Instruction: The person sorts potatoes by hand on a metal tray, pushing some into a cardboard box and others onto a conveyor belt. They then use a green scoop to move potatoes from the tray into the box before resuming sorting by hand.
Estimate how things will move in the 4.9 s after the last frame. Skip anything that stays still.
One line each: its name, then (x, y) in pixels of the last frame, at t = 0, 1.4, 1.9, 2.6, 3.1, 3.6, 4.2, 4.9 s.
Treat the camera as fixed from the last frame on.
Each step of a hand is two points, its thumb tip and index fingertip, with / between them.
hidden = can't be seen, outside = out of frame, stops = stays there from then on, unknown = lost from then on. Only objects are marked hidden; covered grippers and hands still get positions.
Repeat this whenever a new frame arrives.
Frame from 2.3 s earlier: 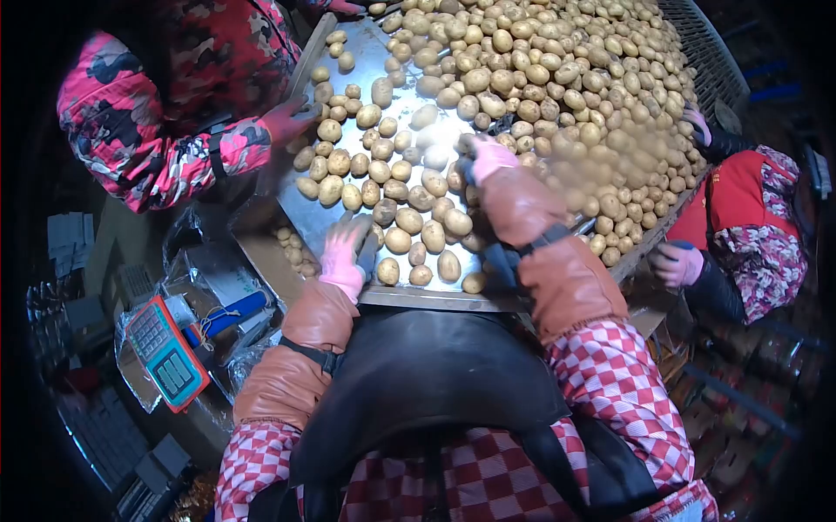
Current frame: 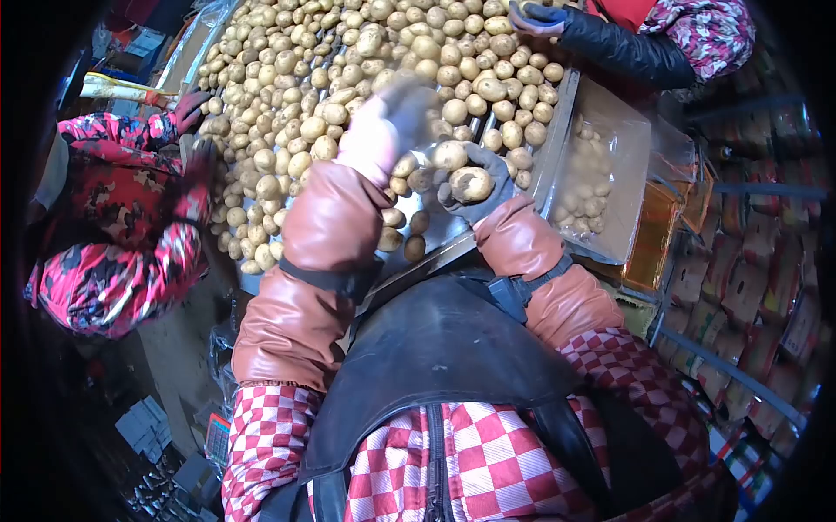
left hand: (431, 106)/(422, 98) (356, 243)/(363, 222) (293, 260)/(297, 252) (301, 311)/(294, 304) (292, 305)/(286, 295) (302, 261)/(292, 244) (359, 267)/(353, 230) (375, 257)/(376, 231)
right hand: (460, 163)/(446, 144) (645, 190)/(631, 181) (628, 182)/(616, 174) (377, 161)/(375, 153) (389, 240)/(379, 215) (416, 171)/(408, 144) (358, 242)/(356, 247) (400, 176)/(401, 145)

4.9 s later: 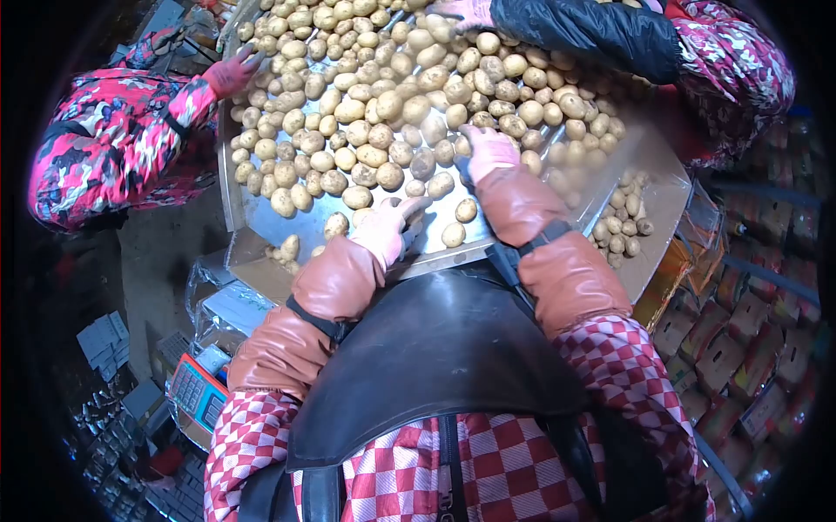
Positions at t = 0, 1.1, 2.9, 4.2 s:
left hand: (419, 227)/(427, 201) (407, 234)/(403, 197) (430, 234)/(446, 202) (295, 202)/(290, 191)
right hand: (465, 155)/(474, 125) (473, 162)/(474, 155) (581, 176)/(567, 165) (367, 165)/(373, 151)

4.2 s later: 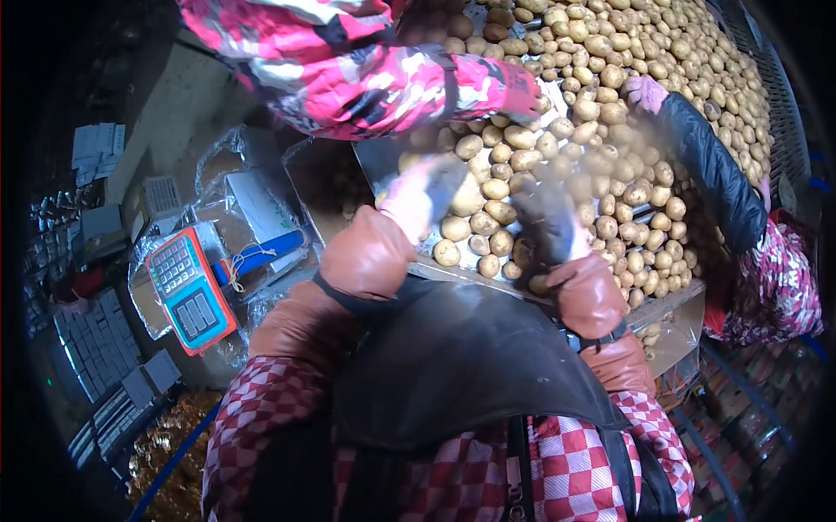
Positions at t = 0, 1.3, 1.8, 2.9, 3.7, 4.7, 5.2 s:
left hand: (454, 169)/(448, 152) (519, 242)/(527, 223) (536, 204)/(553, 184) (489, 237)/(498, 207) (509, 184)/(508, 146) (493, 245)/(508, 215) (476, 114)/(476, 100)
right hand: (546, 193)/(542, 176) (629, 290)/(650, 273) (589, 227)/(589, 202) (579, 277)/(578, 256) (668, 342)/(658, 323) (546, 243)/(534, 220) (577, 219)/(576, 202)

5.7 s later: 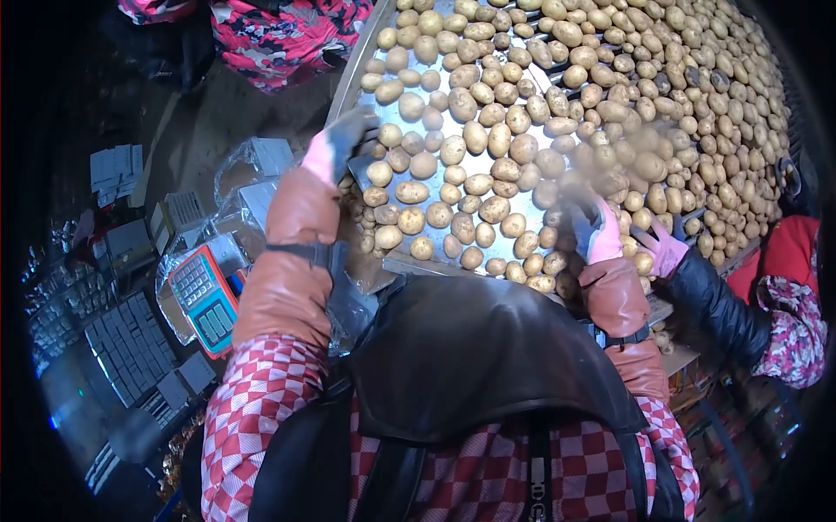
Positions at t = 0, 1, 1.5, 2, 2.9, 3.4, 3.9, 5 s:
small brown potato: hidden hidden hidden hidden (570, 239) (584, 266) hidden hidden
left hand: (381, 125)/(389, 124) (422, 223)/(422, 203) (434, 133)/(438, 103) (476, 140)/(470, 106) (545, 164)/(555, 139) (493, 223)/(502, 191) (487, 250)/(500, 223) (513, 219)/(527, 188)
right hand: (575, 210)/(574, 191) (598, 219)/(595, 193) (538, 260)/(524, 229) (567, 240)/(566, 217) (581, 205)/(563, 199) (602, 230)/(591, 227) (526, 231)/(531, 216) (586, 292)/(567, 265)

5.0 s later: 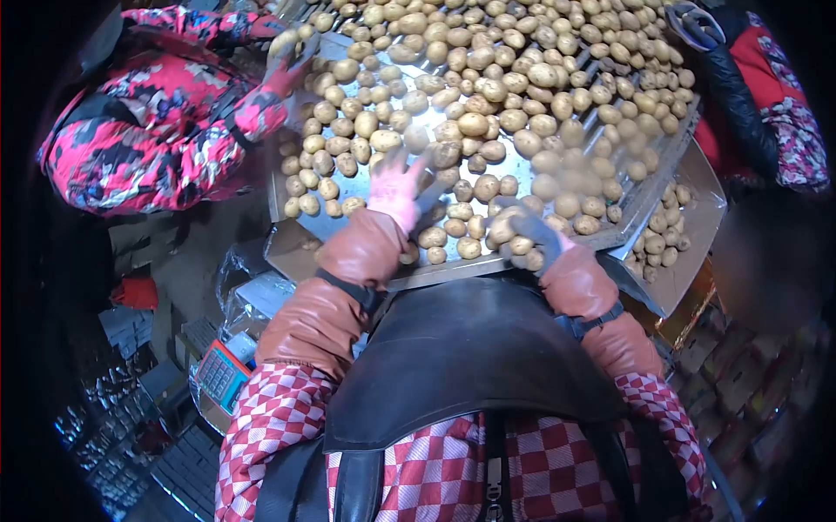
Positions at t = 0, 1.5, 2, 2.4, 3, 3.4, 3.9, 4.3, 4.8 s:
pair of small round potatoes: hidden hidden (497, 217) (568, 235) (647, 259) (637, 271) hidden hidden hidden
left hand: (437, 194)/(434, 162) (420, 178)/(405, 167) (455, 202)/(449, 164) (394, 140)/(380, 122) (485, 206)/(489, 164) (499, 197)/(511, 165) (487, 209)/(495, 180) (447, 216)/(451, 196) (399, 236)/(390, 215)
right hand: (530, 217)/(507, 207) (559, 135)/(561, 126) (473, 204)/(465, 183) (580, 162)/(573, 154) (679, 251)/(662, 229) (663, 269)/(652, 245) (631, 242)/(622, 225) (634, 350)/(647, 338) (558, 216)/(567, 218)

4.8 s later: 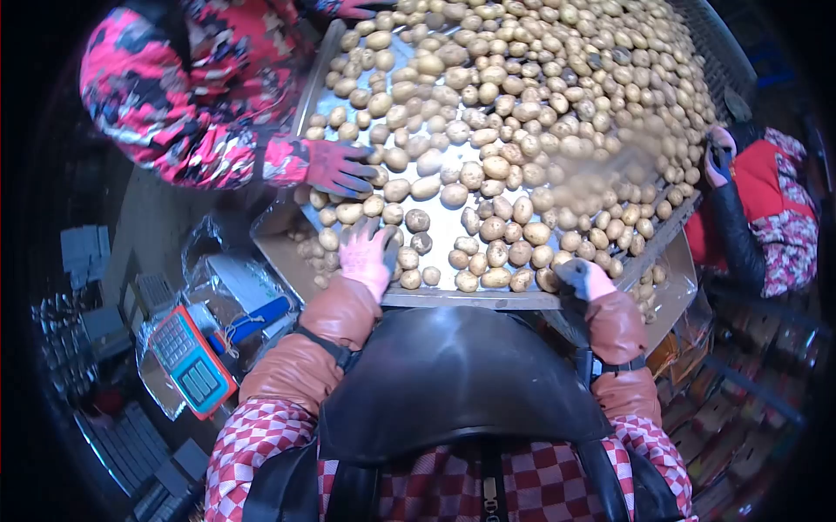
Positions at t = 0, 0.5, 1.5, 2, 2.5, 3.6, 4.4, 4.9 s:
oblong pale potato: hidden hidden (508, 232) (554, 246) hidden hidden hidden hidden
left hand: (406, 254)/(404, 231) (393, 232)/(390, 213) (444, 188)/(431, 177) (511, 196)/(514, 168) (446, 239)/(440, 195) (454, 206)/(445, 168) (425, 267)/(429, 244) (375, 186)/(384, 165)
right hand: (557, 272)/(561, 275) (504, 171)/(512, 146) (492, 222)/(477, 203) (554, 211)/(540, 192) (560, 209)/(567, 184) (640, 341)/(649, 336) (517, 223)/(513, 209) (469, 220)/(461, 208)

